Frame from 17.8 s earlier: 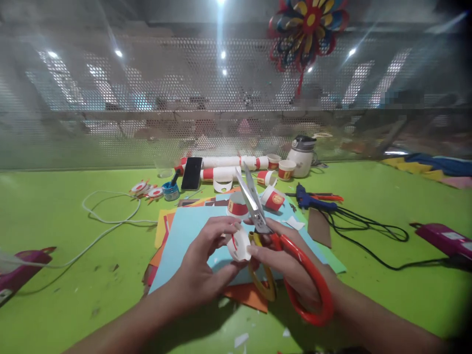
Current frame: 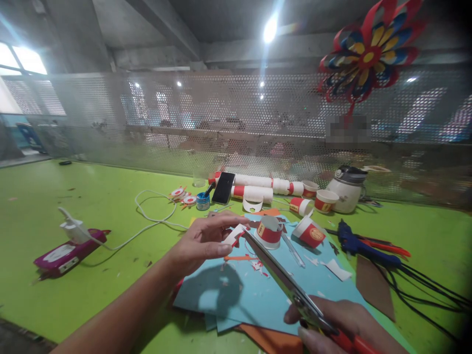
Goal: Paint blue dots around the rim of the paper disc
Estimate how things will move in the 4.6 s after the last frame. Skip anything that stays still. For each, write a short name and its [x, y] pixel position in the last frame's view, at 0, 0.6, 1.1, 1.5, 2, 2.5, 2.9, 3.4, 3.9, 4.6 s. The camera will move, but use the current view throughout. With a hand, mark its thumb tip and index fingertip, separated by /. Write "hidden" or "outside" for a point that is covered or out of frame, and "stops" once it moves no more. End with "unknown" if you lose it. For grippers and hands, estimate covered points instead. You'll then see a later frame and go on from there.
white paper cup base disc: [235, 235] [234, 230] [235, 228] [234, 224] [235, 228] stops
left hand: [233, 255]/[249, 224] [235, 247]/[245, 222] [241, 252]/[243, 208] [245, 237]/[240, 208] [240, 238]/[236, 209] stops

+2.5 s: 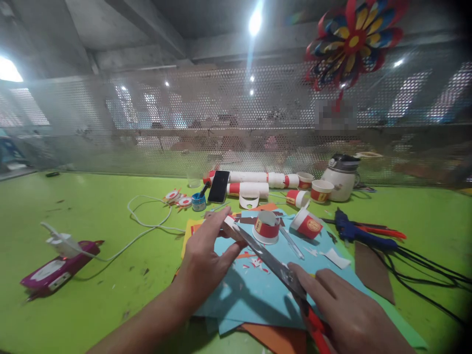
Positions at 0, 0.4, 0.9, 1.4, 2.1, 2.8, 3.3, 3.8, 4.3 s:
red and yellow handled scissors: [292, 281] [294, 283] [294, 284] [296, 284] [296, 282] [295, 282] [296, 282] [297, 286] [302, 283]
right hand: [307, 304]/[289, 268] [306, 302]/[291, 268] [307, 303]/[292, 270] [305, 302]/[292, 271] [314, 303]/[293, 268] [314, 301]/[294, 270] [311, 307]/[292, 272] [320, 307]/[293, 275] [314, 306]/[295, 276]

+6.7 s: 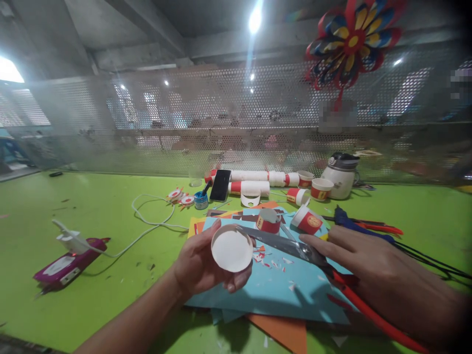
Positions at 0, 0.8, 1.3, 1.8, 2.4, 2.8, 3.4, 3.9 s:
red and yellow handled scissors: [310, 254] [308, 253] [307, 253] [307, 254] [310, 244] [308, 240] [312, 262] [300, 270]
white paper cup base disc: [232, 249] [231, 246] [230, 246] [232, 245] [230, 241] [234, 241] [239, 224] [235, 222]
left hand: [221, 217]/[254, 249] [222, 216]/[252, 248] [223, 215]/[253, 247] [225, 217]/[254, 247] [224, 214]/[250, 247] [223, 230]/[250, 230] [247, 238]/[239, 212] [242, 234]/[238, 206]

